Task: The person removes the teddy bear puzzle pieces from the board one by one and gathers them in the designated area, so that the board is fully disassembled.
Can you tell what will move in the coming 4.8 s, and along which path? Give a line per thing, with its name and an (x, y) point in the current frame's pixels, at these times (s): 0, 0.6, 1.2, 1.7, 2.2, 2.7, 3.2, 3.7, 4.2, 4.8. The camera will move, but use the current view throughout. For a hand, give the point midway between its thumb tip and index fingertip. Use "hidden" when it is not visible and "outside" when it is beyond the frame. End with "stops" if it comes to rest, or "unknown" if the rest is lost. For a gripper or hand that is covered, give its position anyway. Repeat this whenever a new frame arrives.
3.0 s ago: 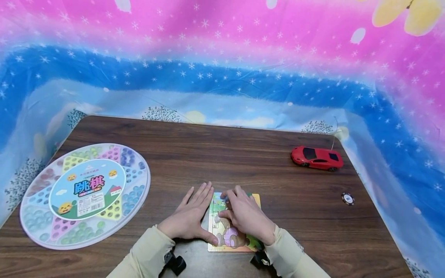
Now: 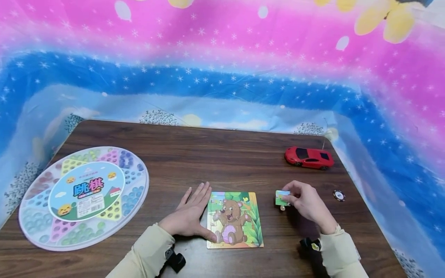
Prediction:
right hand: (276, 192) (274, 193) (274, 194) (274, 195) (275, 196) (274, 198) (251, 196) (231, 203) stops

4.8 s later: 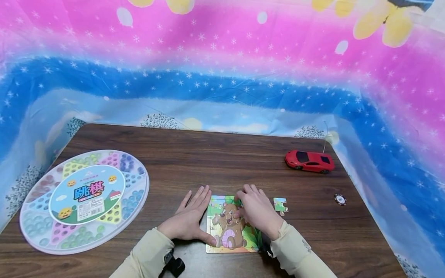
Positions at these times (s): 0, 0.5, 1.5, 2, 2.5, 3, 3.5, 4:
puzzle piece with brown bear ears: (232, 204) (232, 204) (233, 202) (232, 203) (249, 200) (282, 189) (302, 196) (301, 201)
right hand: (230, 203) (230, 203) (231, 204) (230, 208) (245, 198) (277, 183) (298, 190) (297, 195)

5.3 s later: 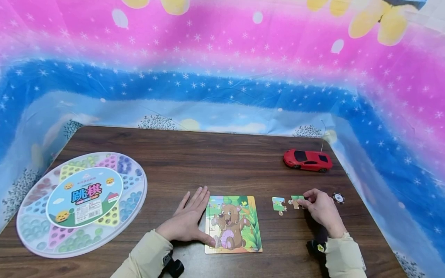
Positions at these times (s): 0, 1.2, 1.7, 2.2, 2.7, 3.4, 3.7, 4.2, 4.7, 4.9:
right hand: (294, 197) (293, 197) (292, 196) (290, 194) (276, 193) (251, 203) (247, 204) (244, 205) stops

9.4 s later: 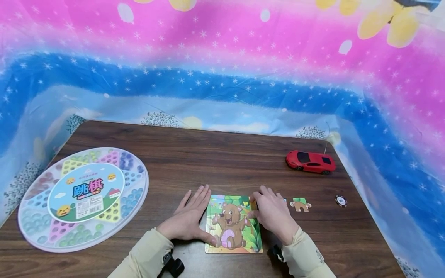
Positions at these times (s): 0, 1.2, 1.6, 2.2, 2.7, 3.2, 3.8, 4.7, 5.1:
green puzzle piece with yellow butterfly: (245, 205) (246, 204) (247, 203) (241, 207) (268, 192) (317, 192) (321, 203) stops
right hand: (244, 206) (244, 205) (244, 206) (239, 203) (264, 187) (309, 183) (314, 195) stops

